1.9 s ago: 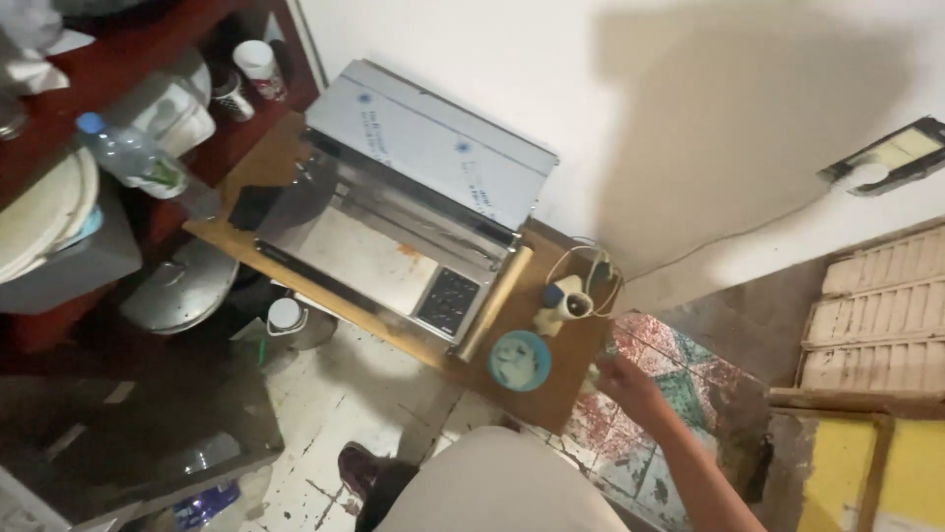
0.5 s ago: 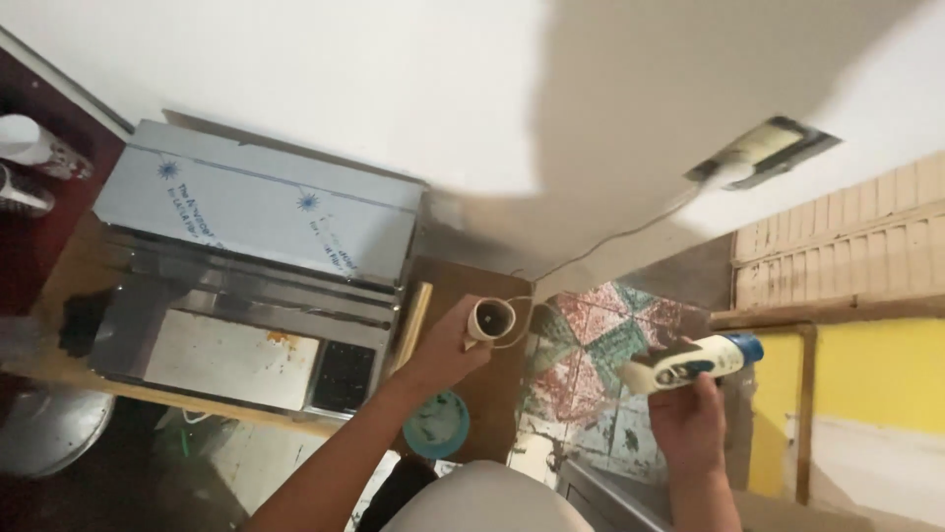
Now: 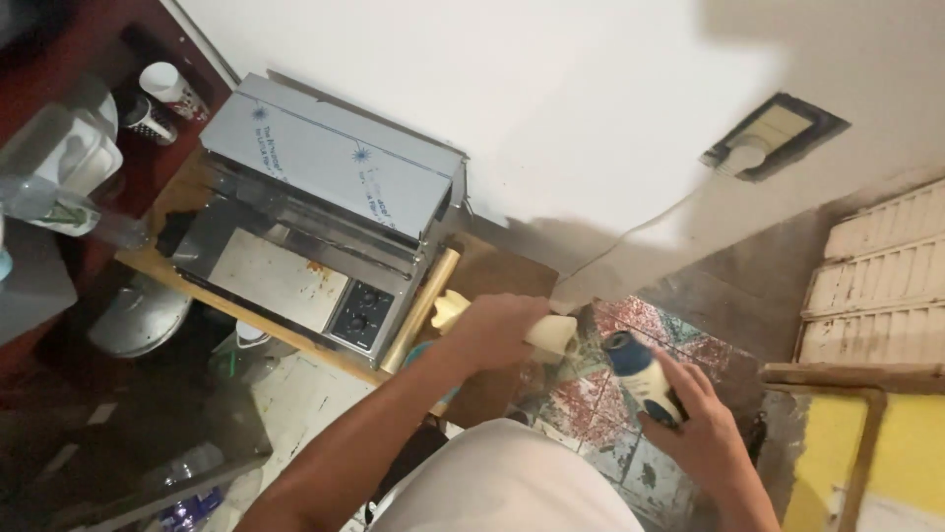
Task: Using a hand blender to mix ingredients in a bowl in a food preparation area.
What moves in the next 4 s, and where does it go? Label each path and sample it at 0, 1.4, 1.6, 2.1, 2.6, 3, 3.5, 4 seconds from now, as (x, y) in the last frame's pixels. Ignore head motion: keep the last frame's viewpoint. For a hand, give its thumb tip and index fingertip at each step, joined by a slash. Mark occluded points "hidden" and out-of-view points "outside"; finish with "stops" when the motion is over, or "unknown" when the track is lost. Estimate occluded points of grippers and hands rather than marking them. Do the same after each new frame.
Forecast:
cream and blue hand blender motor body: (647, 380) (614, 409) (635, 417) (598, 468) (453, 442) (370, 422) (310, 407) (319, 402)
cream blender shaft attachment: (499, 322) (479, 340) (470, 351) (411, 409) (287, 423) (223, 416) (174, 430) (179, 425)
white power plug with cord: (744, 157) (744, 157) (744, 157) (744, 157) (758, 156) (491, 202) (396, 322) (413, 314)
left hand: (542, 354)/(552, 317) (590, 433)/(619, 377) (592, 434)/(593, 381) (548, 492)/(554, 429) (419, 471)/(418, 412) (340, 451)/(354, 400) (300, 433)/(296, 403) (298, 434)/(306, 387)
right hand: (646, 419)/(654, 352) (612, 435)/(613, 367) (716, 407)/(728, 367) (715, 215)/(731, 203) (749, 156)/(746, 207) (489, 219)/(491, 193) (404, 332)/(395, 319) (413, 316)/(420, 324)

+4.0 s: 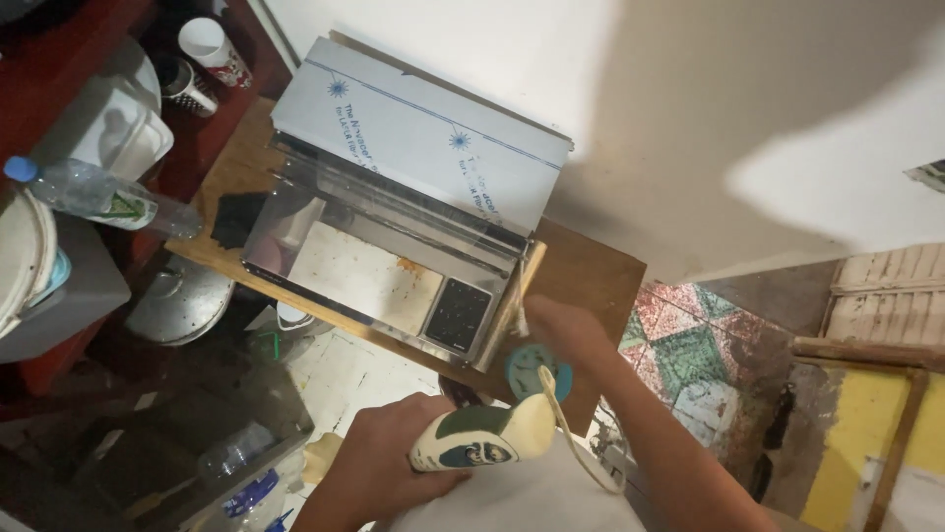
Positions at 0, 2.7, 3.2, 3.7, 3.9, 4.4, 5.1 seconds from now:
cream and blue hand blender motor body: (484, 437) hidden hidden (475, 399) (535, 376) (670, 341) (640, 377)
right hand: (523, 321)/(526, 328) outside (928, 220)/(915, 228) outside/(921, 213) outside (632, 398)/(630, 316) (582, 424)/(606, 373)

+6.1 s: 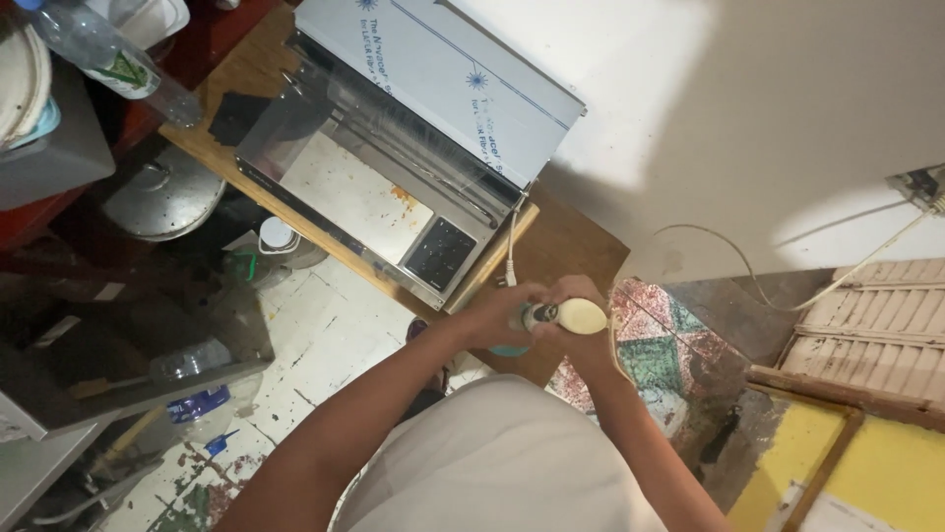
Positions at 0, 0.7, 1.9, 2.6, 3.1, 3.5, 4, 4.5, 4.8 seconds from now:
cream and blue hand blender motor body: (570, 315) (555, 341) (552, 335) (550, 336) stops
left hand: (535, 342)/(552, 297) (525, 352)/(540, 317) (499, 355)/(497, 294) stops
right hand: (530, 326)/(558, 301) (522, 373)/(523, 321) (511, 350)/(529, 322) stops

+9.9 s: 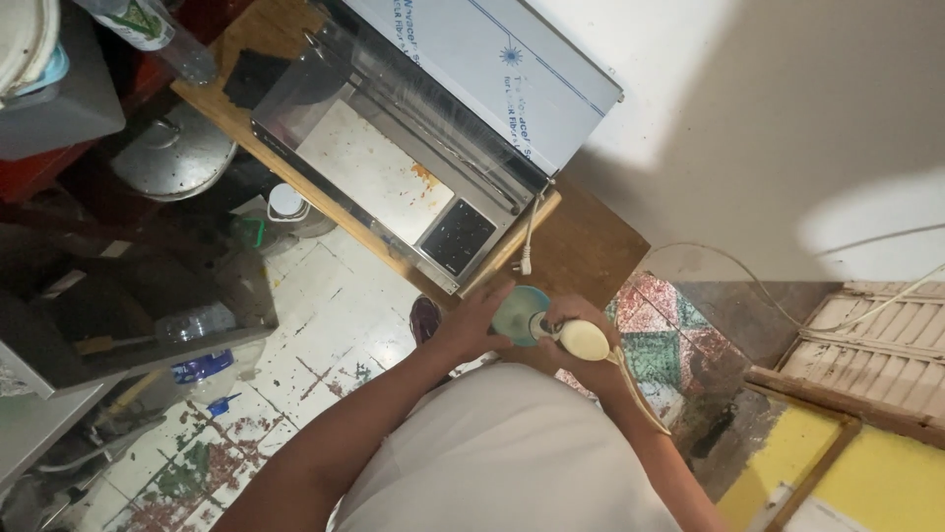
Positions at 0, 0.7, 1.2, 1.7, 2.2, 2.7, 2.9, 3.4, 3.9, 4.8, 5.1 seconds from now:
left hand: (511, 342)/(512, 284) (511, 340)/(513, 280) (511, 341)/(512, 282) (512, 341)/(511, 282) (511, 342)/(513, 282) (512, 342)/(513, 282) (515, 341)/(516, 279) (547, 345)/(564, 315) (543, 340)/(546, 334) (560, 342)/(565, 311) (556, 348)/(557, 321)
right hand: (537, 337)/(555, 312) (543, 337)/(560, 320) (550, 327)/(573, 311) (538, 337)/(558, 321) (545, 324)/(572, 307) (547, 326)/(571, 308) (546, 333)/(564, 303) (555, 365)/(540, 319) (596, 357)/(612, 350) (570, 337)/(593, 297) (560, 339)/(590, 307)

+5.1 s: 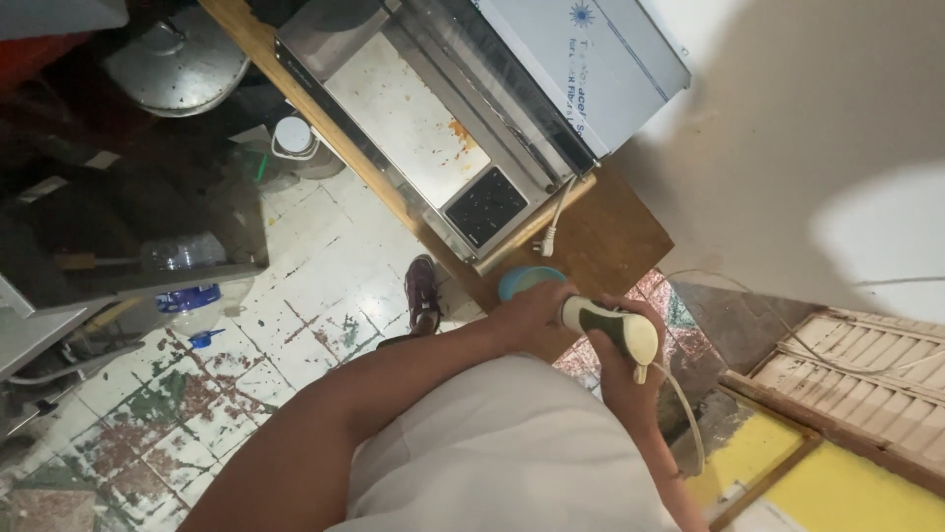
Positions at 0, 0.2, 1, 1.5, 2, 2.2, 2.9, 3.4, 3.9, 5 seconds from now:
cream and blue hand blender motor body: (611, 325) (612, 327) (629, 354) (613, 336) (618, 351) (624, 355) (612, 340) (620, 355) (613, 341) (620, 365)
left hand: (575, 334)/(577, 307) (573, 334)/(579, 301) (581, 338)/(593, 326) (567, 326)/(580, 318) (576, 343)/(590, 322) (585, 344)/(595, 319) (569, 329)/(582, 319) (576, 343)/(586, 331) (571, 324)/(581, 317) (584, 351)/(596, 330)
right hand: (589, 329)/(626, 300) (584, 333)/(621, 307) (601, 337)/(629, 329) (587, 329)/(610, 316) (591, 337)/(613, 326) (597, 342)/(618, 329) (588, 333)/(612, 319) (593, 348)/(629, 336) (593, 334)/(623, 329) (585, 355)/(622, 340)

